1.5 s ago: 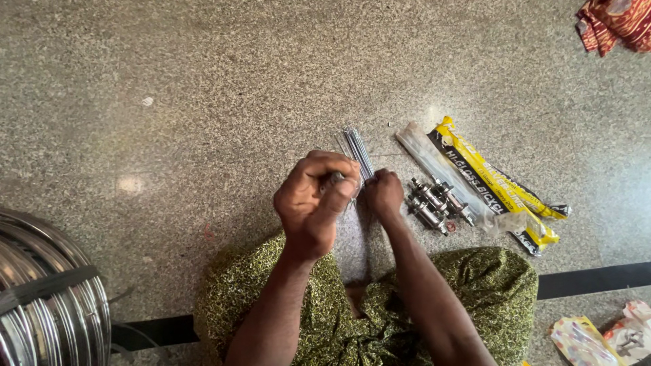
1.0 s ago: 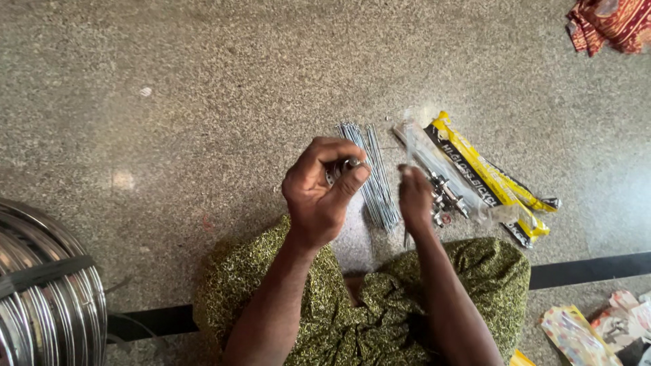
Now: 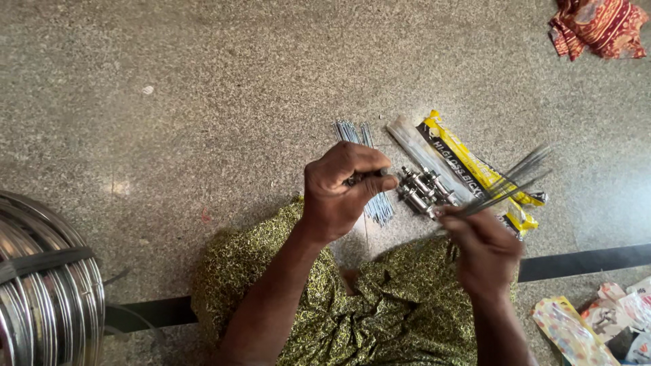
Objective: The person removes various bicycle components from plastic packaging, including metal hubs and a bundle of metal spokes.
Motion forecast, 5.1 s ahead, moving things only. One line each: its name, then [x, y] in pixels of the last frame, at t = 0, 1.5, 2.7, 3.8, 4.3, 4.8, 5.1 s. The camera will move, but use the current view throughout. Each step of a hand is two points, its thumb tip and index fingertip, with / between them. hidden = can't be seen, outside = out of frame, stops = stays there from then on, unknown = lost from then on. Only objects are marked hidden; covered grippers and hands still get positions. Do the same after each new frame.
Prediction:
metal bicycle hub: [366, 178] [370, 177] [381, 183] [388, 184] stops
handful of metal spokes: [488, 198] [525, 200] [402, 151] [413, 145] [535, 170] [534, 169] [522, 156]
left hand: [395, 178]/[387, 171] [393, 181]/[391, 173] [396, 186]/[400, 174] stops
right hand: [452, 217]/[449, 211] [465, 185]/[453, 178] [421, 177]/[413, 175] [432, 162]/[426, 167] [534, 164]/[497, 167] [516, 164]/[484, 166] [484, 141]/[462, 154]

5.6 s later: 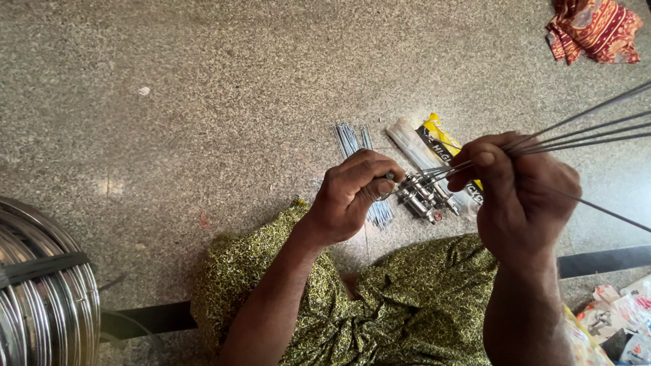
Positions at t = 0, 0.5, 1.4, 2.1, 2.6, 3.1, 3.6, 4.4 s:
metal bicycle hub: [384, 185] [382, 184] [370, 180] [375, 131] [374, 142] stops
handful of metal spokes: [521, 148] [521, 160] [490, 180] [547, 184] [500, 159] [487, 167] [488, 156] [425, 138]
left hand: [392, 185]/[402, 176] [389, 179]/[400, 171] [367, 164]/[383, 166] [394, 134]/[393, 124] [393, 147]/[389, 136] stops
right hand: [486, 142]/[467, 157] [481, 165]/[460, 170] [452, 200]/[442, 195] [512, 195]/[495, 184] [495, 153]/[479, 142] [473, 157]/[459, 150] [491, 148]/[473, 138] [414, 131]/[418, 136]

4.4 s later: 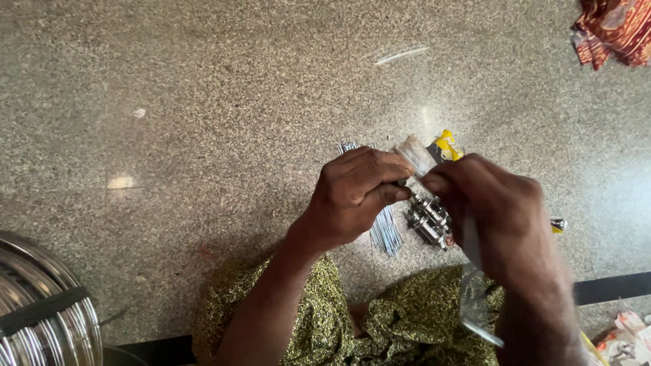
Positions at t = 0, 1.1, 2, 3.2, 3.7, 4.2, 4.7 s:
handful of metal spokes: [448, 188] [553, 220] [529, 146] [514, 135] [488, 139] hidden hidden
left hand: [414, 193]/[408, 178] [415, 192]/[412, 176] [404, 178]/[411, 164] [407, 179]/[413, 165] [400, 178]/[411, 165] [395, 178]/[404, 168] [387, 180]/[398, 177]
right hand: [435, 182]/[439, 184] [535, 210]/[500, 195] [508, 146]/[477, 153] [476, 145]/[455, 158] [438, 163]/[428, 170] [402, 220]/[397, 223] [400, 200]/[398, 190]

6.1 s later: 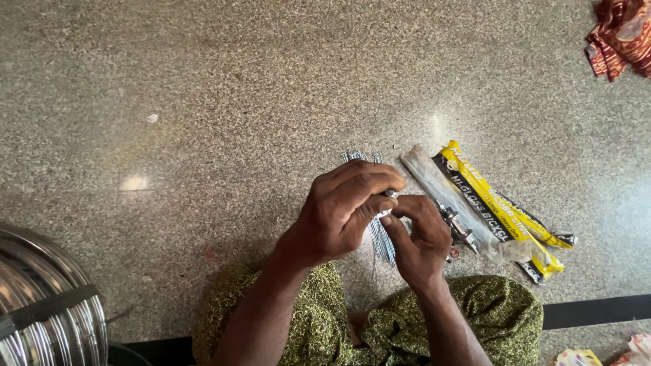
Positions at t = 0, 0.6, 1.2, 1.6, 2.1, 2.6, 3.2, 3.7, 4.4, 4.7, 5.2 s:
metal bicycle hub: [386, 202] [384, 206] [385, 210] [384, 206] [382, 204] [379, 203] [375, 197] [369, 193] [373, 191] [374, 193] [366, 193]
left hand: [394, 198]/[397, 187] [388, 201]/[403, 192] [391, 207]/[400, 198] [394, 210]/[396, 201] [396, 209]/[391, 197] [397, 205]/[387, 195] [396, 202]/[381, 192] [397, 197]/[373, 193] stops
right hand: [386, 215]/[388, 209] [385, 218]/[388, 213] [389, 217]/[390, 213] [394, 217]/[393, 213] [395, 218]/[394, 214] [382, 222]/[386, 212] [386, 221]/[389, 215] [385, 221]/[388, 216] [375, 226]/[377, 216] [371, 219]/[373, 214] [379, 230]/[379, 229]

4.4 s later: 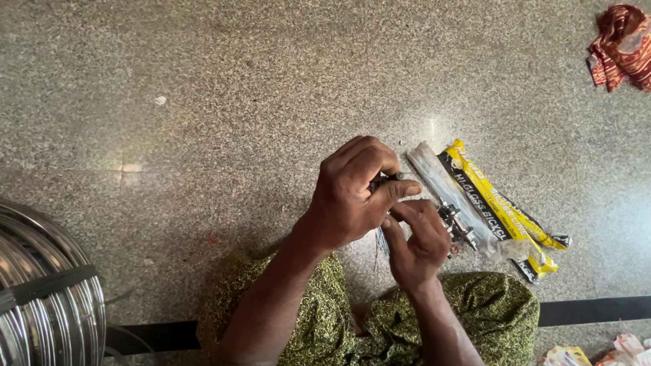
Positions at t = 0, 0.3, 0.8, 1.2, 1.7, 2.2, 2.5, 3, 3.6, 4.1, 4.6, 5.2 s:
metal bicycle hub: [389, 181] [389, 183] [385, 181] [380, 177] [399, 190] [400, 195] [393, 192] [391, 189] [409, 203] [403, 216] stops
left hand: [420, 186]/[394, 179] [418, 187]/[394, 181] [413, 185]/[394, 179] [405, 173]/[391, 171] [412, 189]/[401, 179] [419, 194]/[408, 183] [412, 188]/[404, 179] [409, 186]/[402, 176] [422, 199]/[420, 188] [424, 208]/[428, 203] [420, 207]/[430, 205] [419, 204]/[432, 202]
right hand: [386, 216]/[388, 206] [382, 210]/[384, 204] [388, 221]/[387, 221] [368, 273]/[367, 275] [348, 273]/[344, 279] [344, 273]/[341, 278] [343, 273]/[341, 279] [344, 274]/[340, 280] [387, 231]/[422, 189] [375, 232]/[407, 190] [392, 235]/[407, 205] [400, 224]/[399, 215]

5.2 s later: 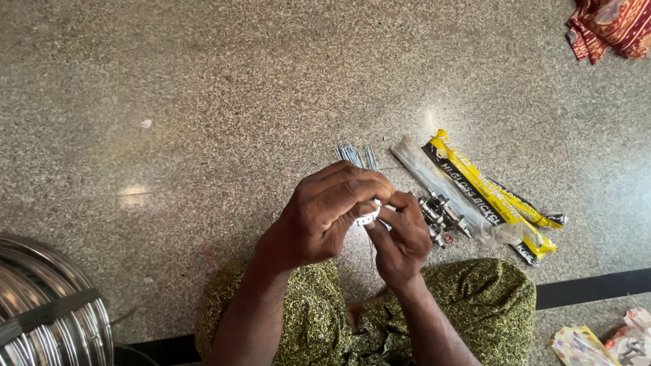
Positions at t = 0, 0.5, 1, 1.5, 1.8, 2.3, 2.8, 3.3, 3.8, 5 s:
metal bicycle hub: [366, 211] [367, 209] [367, 202] [374, 199] [381, 199] [380, 201] [382, 206] [383, 205] [380, 208] [380, 196]
single metal spoke: hidden hidden hidden hidden [404, 207] [515, 206] [501, 186] [505, 172] [414, 184] hidden
left hand: [374, 198]/[385, 196] [373, 194]/[387, 190] [372, 185]/[382, 182] [381, 190]/[385, 181] [389, 191]/[394, 181] [388, 188]/[396, 184] [387, 196]/[400, 191] [386, 197]/[402, 192] [384, 195]/[401, 189] [385, 194]/[389, 178]
right hand: [369, 220]/[367, 211] [373, 216]/[374, 211] [362, 215]/[369, 209] [378, 209]/[377, 204] [429, 220]/[427, 216] [620, 198]/[601, 177] [616, 160]/[591, 148] [636, 128]/[597, 120] [442, 158]/[443, 160] [362, 203]/[387, 179]

